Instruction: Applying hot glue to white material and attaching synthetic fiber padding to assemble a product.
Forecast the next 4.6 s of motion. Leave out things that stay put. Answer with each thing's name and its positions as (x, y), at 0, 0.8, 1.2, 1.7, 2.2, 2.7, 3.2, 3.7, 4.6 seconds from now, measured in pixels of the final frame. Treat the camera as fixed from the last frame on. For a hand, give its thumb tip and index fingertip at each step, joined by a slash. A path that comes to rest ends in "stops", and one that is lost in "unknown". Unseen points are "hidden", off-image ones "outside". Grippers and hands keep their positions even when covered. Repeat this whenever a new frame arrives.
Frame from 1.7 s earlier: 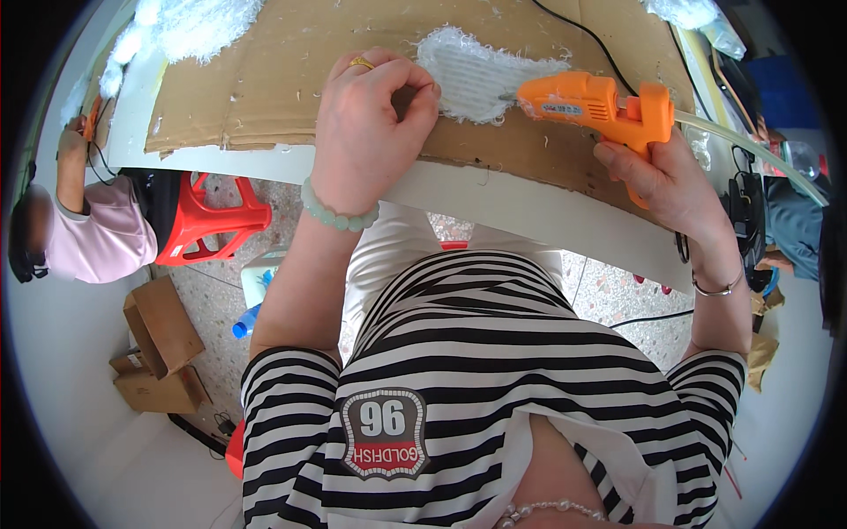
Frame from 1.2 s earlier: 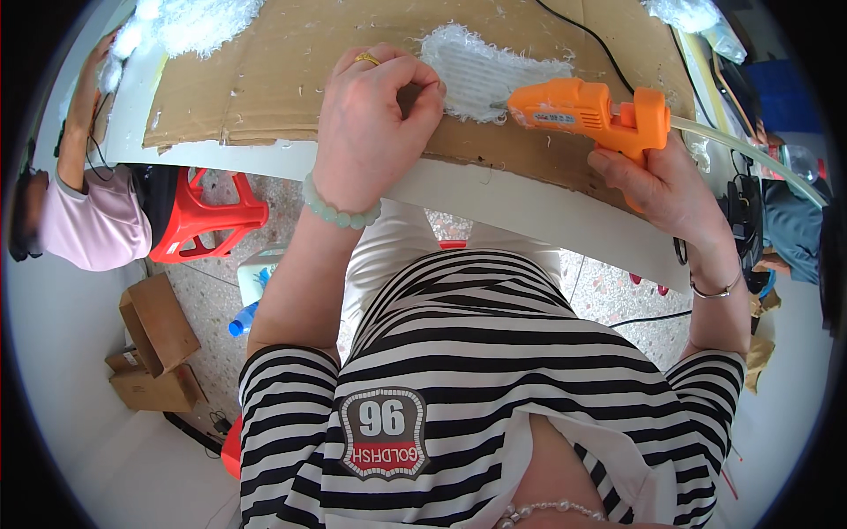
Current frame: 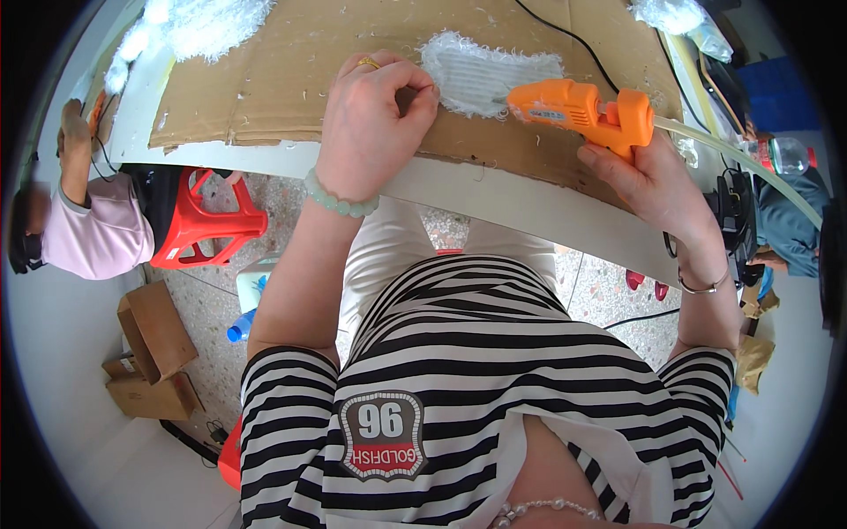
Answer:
orange hot glue gun: (588, 112) (579, 101) (577, 96) (576, 112) (615, 60) (572, 13) (565, 19) (552, 21) (550, 20)
left hand: (426, 91)/(422, 93) (421, 92)/(422, 91) (424, 92)/(422, 89) (422, 87)/(417, 82) (422, 89)/(419, 90) (416, 97)/(430, 69) (413, 88)/(427, 70) (424, 92)/(435, 85) (441, 108)/(459, 100)
right hand: (588, 160)/(592, 133) (577, 143)/(586, 121) (575, 138)/(591, 128) (575, 154)/(585, 144) (600, 90)/(582, 102) (556, 13)/(532, 25) (548, 16)/(521, 31) (538, 15)/(515, 9) (540, 10)/(513, 4)

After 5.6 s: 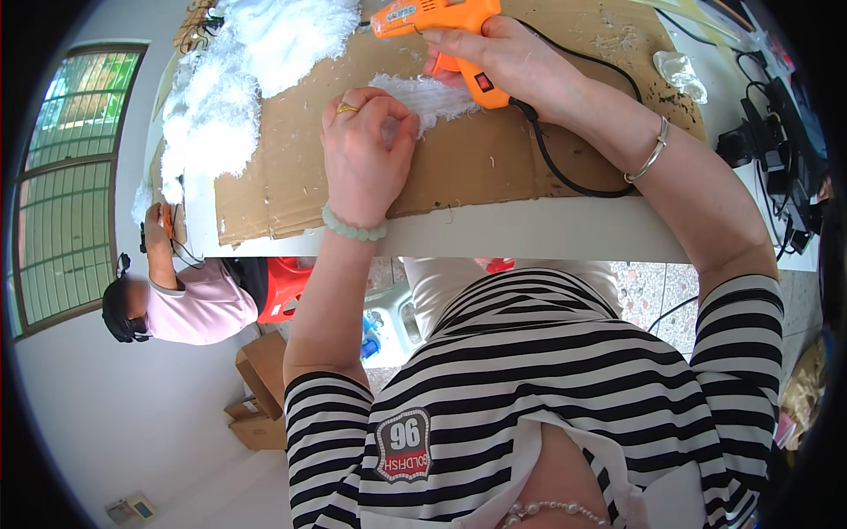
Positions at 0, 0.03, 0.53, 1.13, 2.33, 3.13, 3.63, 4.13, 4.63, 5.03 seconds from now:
orange hot glue gun: (450, 19) (450, 17) (447, 17) (449, 16) (449, 13) outside (595, 45) (519, 110) (507, 106) (521, 112)
white fluffy fabric piece: (421, 102) (420, 101) (420, 96) (414, 102) (414, 102) (443, 89) (430, 128) (422, 127) stops
left hand: (406, 121)/(402, 110) (404, 120)/(399, 108) (417, 105)/(395, 86) (424, 179)/(408, 148) (368, 105)/(364, 77) (444, 120)/(442, 96) (419, 158)/(434, 150) (385, 146)/(407, 130) (387, 146)/(410, 129) unknown
right hand: (427, 35)/(427, 51) (426, 35)/(426, 51) (426, 35)/(429, 53) (428, 34)/(429, 49) (431, 32)/(431, 49) outside (608, 68)/(582, 76) (530, 159)/(531, 147) (515, 151)/(519, 138) (531, 157)/(534, 138)

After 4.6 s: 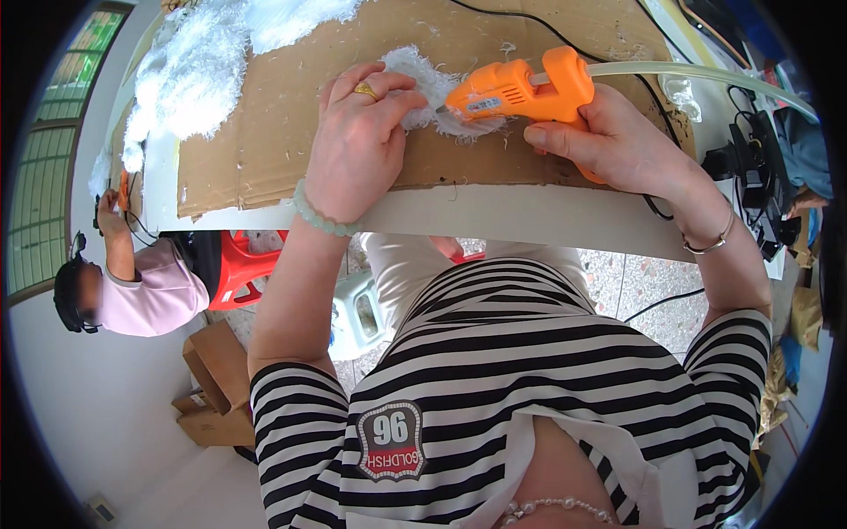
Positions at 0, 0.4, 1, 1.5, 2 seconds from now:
orange hot glue gun: (527, 94) (540, 102) (569, 115) (591, 112) (600, 121)
right hand: (531, 137)/(531, 127) (546, 145)/(545, 129) (573, 157)/(574, 138) (593, 160)/(586, 128) (598, 168)/(594, 126)

